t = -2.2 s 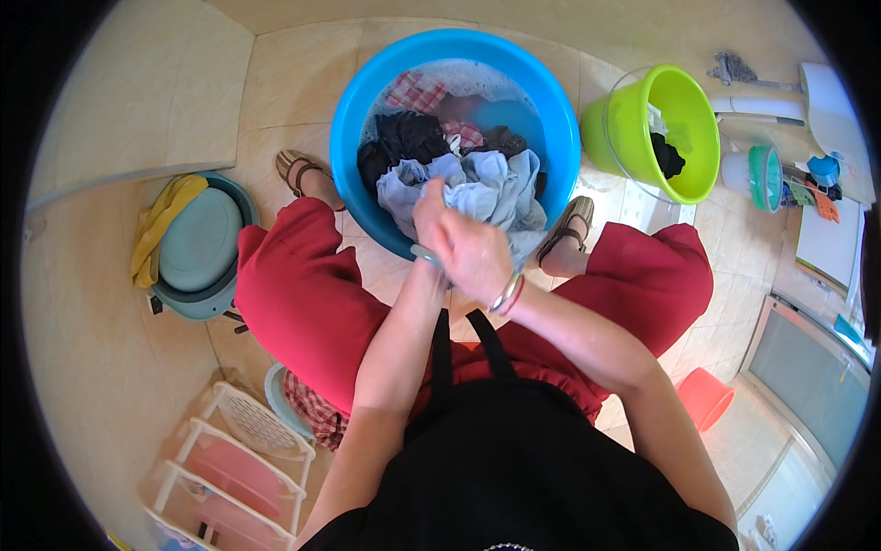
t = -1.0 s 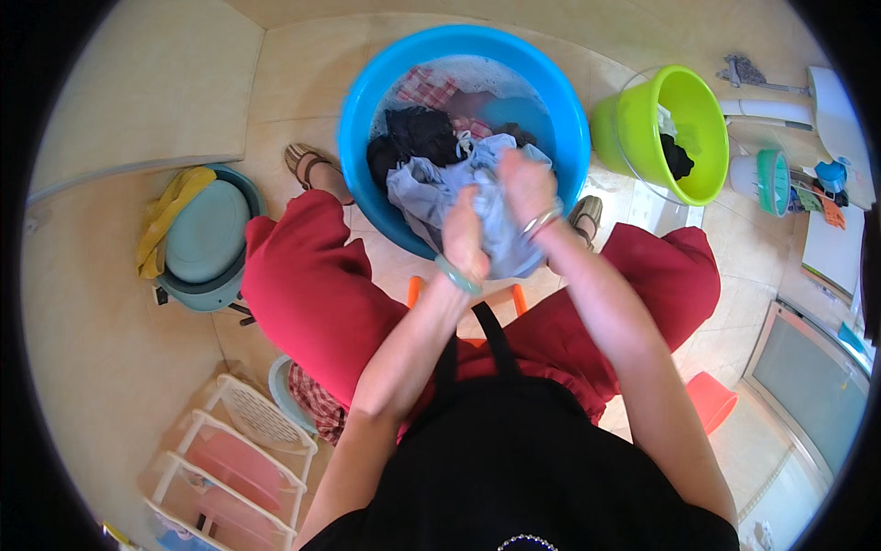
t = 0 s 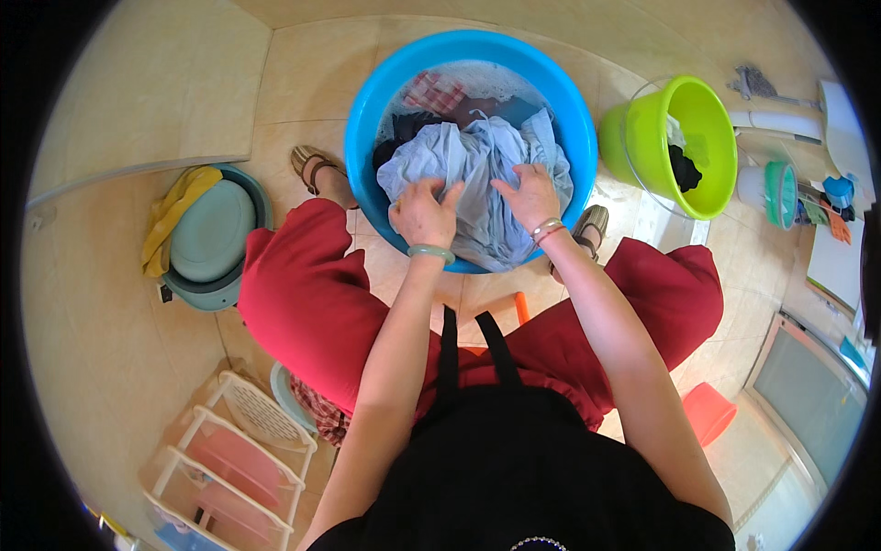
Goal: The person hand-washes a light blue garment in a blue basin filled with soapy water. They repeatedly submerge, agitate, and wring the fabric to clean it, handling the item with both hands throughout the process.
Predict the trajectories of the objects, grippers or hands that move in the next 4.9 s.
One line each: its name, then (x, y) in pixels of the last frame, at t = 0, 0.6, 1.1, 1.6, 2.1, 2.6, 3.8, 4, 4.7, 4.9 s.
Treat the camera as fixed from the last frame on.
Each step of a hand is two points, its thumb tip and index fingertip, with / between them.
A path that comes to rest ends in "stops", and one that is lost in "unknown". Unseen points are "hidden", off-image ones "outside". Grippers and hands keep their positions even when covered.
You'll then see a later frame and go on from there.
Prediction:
light blue garment: (475, 182) (485, 185) (478, 185) (507, 189) (500, 184) (487, 198) (502, 187) (497, 200) (494, 178) (512, 157)
left hand: (452, 190)/(439, 186) (412, 149)/(428, 153) (436, 152)/(442, 158) (495, 181)/(481, 158) (453, 146)/(476, 142) (465, 189)/(488, 187) (458, 184)/(479, 177) (484, 198)/(498, 194) (418, 167)/(423, 185) (432, 169)/(412, 164)
right hand: (502, 183)/(518, 169) (550, 145)/(552, 149) (520, 181)/(522, 154) (575, 135)/(566, 137) (455, 245)/(463, 218) (475, 178)/(484, 185) (458, 200)/(466, 204) (504, 161)/(510, 173) (567, 143)/(576, 164) (620, 131)/(615, 145)

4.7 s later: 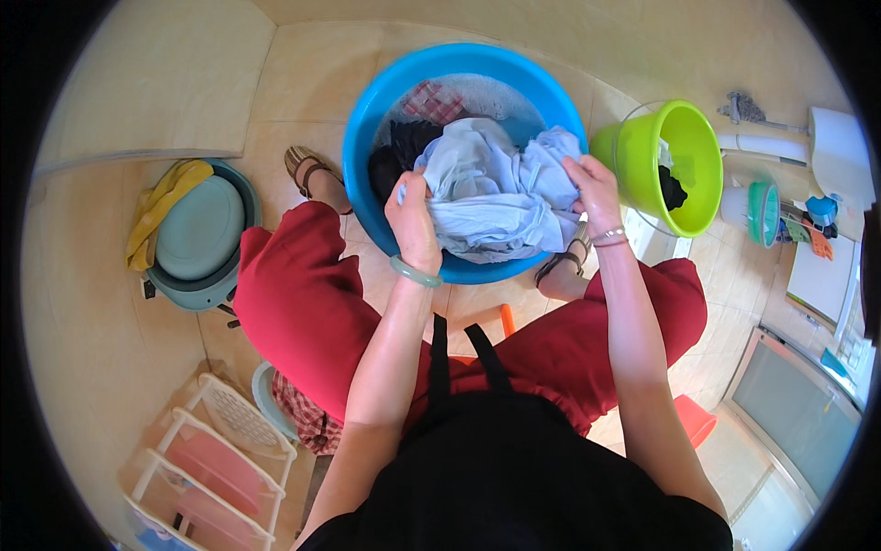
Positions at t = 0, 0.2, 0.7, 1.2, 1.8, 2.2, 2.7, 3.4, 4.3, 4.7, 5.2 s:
light blue garment: (496, 190) (515, 171) (504, 185) (466, 177) (496, 195) (501, 193) (496, 202) (481, 200) stops
left hand: (424, 173)/(427, 192) (435, 177)/(415, 170) (456, 162)/(462, 168) (412, 152)/(420, 154) (485, 181)/(466, 155) (477, 175)/(471, 154) (469, 174)/(487, 178) (478, 198)/(488, 198) (450, 198)/(464, 197) (462, 209)/(468, 217) (470, 205)/(482, 208)
right hand: (566, 160)/(573, 181) (620, 152)/(614, 165) (588, 176)/(582, 185) (513, 188)/(530, 141) (491, 251)/(493, 212) (592, 183)/(585, 164) (463, 269)/(462, 251) (491, 174)/(501, 192) (450, 234)/(457, 240) (466, 219)/(475, 230) (490, 201)/(493, 214)

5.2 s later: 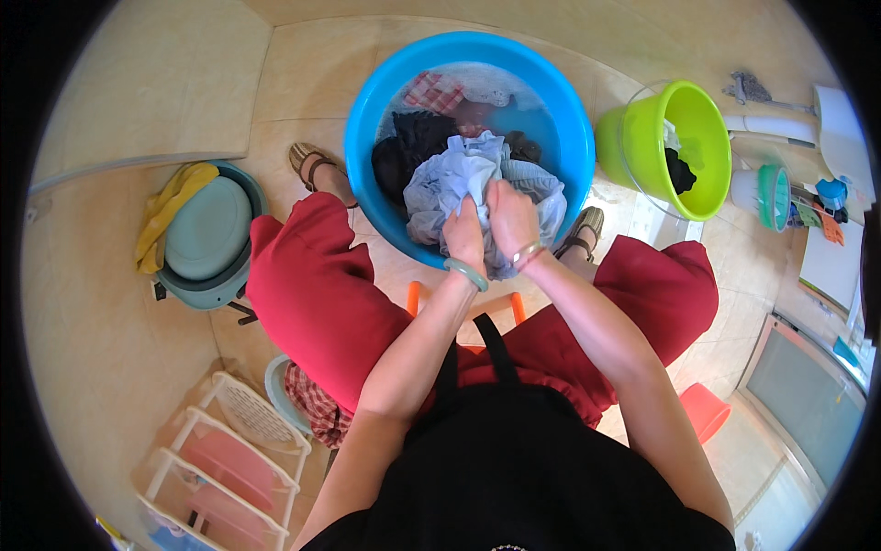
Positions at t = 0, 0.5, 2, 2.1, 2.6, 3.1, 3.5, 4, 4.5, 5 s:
light blue garment: (475, 187) (476, 190) (478, 167) (476, 168) (489, 167) (492, 182) (489, 185) (492, 182) (488, 151) (475, 154)
left hand: (468, 194)/(481, 196) (467, 197)/(482, 202) (420, 195)/(388, 186) (418, 195)/(383, 182) (457, 150)/(444, 149) (469, 201)/(481, 200) (466, 198)/(482, 195) (474, 192)/(488, 188) (474, 127)/(465, 100) (476, 145)/(480, 125)
right hand: (488, 188)/(492, 202) (490, 170)/(498, 188) (513, 235)/(520, 213) (506, 197)/(521, 175) (512, 184)/(514, 177) (490, 181)/(497, 196) (488, 169)/(493, 182) (505, 164)/(510, 177) (521, 137)/(528, 105) (488, 156)/(487, 128)

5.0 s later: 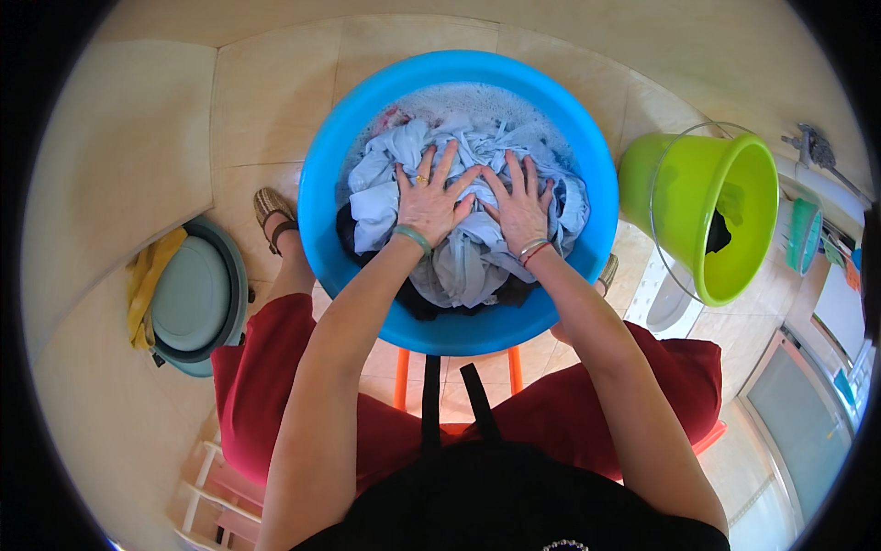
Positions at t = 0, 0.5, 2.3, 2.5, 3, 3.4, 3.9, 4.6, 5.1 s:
light blue garment: (471, 207) (464, 223) (468, 217) (466, 229) (465, 236) (484, 215) (494, 229) (462, 199) (464, 213)
left hand: (471, 196)/(478, 169) (462, 169)/(458, 150) (455, 217)/(459, 192) (451, 197)/(452, 184) (447, 158)/(445, 152) (475, 162)/(474, 141) (444, 208)/(446, 162) (467, 196)/(456, 178) (452, 181)/(448, 172)
right hand: (487, 204)/(487, 169) (490, 162)/(489, 154) (478, 221)/(481, 198) (490, 213)/(486, 193) (486, 158)/(483, 145) (541, 158)/(534, 160) (548, 244)/(546, 240) (477, 203)/(481, 175) (489, 166)/(486, 160)

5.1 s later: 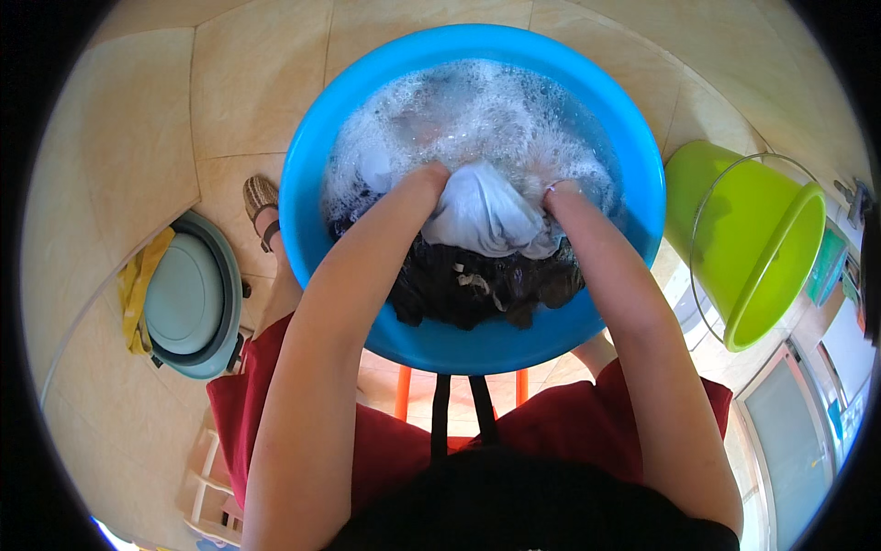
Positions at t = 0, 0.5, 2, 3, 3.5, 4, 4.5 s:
light blue garment: (482, 209) (485, 182) (475, 353) (502, 335) (494, 327) (504, 335) (476, 283)
left hand: (470, 170)/(465, 158) (463, 129)/(456, 134) (459, 281)/(512, 293) (487, 291)/(504, 301) (465, 274)/(494, 282) (465, 294)/(474, 304) (366, 259)/(376, 258)
right hand: (515, 162)/(511, 152) (563, 145)/(549, 145) (450, 419)/(458, 412) (456, 383)/(471, 372) (448, 385)/(454, 374) (432, 393)/(443, 375) (560, 242)/(574, 206)

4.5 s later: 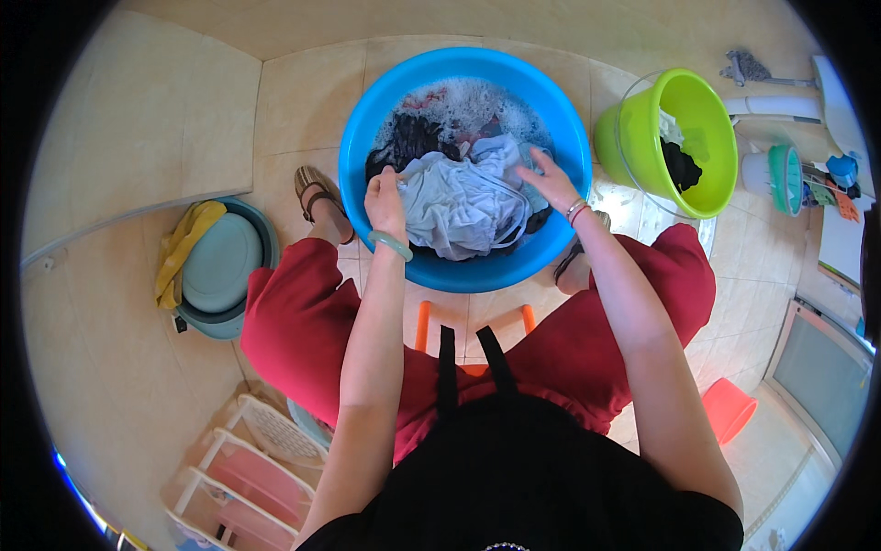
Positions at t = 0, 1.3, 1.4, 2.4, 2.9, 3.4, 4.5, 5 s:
light blue garment: (465, 200) (477, 196) (473, 195) (447, 200) (449, 201) (448, 201) (451, 210) (445, 213)
left hand: (390, 172)/(397, 177) (488, 167)/(471, 134) (484, 158)/(468, 152) (456, 167)/(472, 165) (458, 169)/(469, 180) (459, 178)/(468, 169) (474, 185)/(492, 181) (484, 183)/(504, 182)
right hand: (516, 165)/(524, 152) (524, 153)/(524, 148) (514, 181)/(521, 155) (455, 197)/(463, 203) (452, 199)/(461, 206) (455, 201)/(459, 195) (481, 167)/(487, 176) (493, 167)/(495, 178)

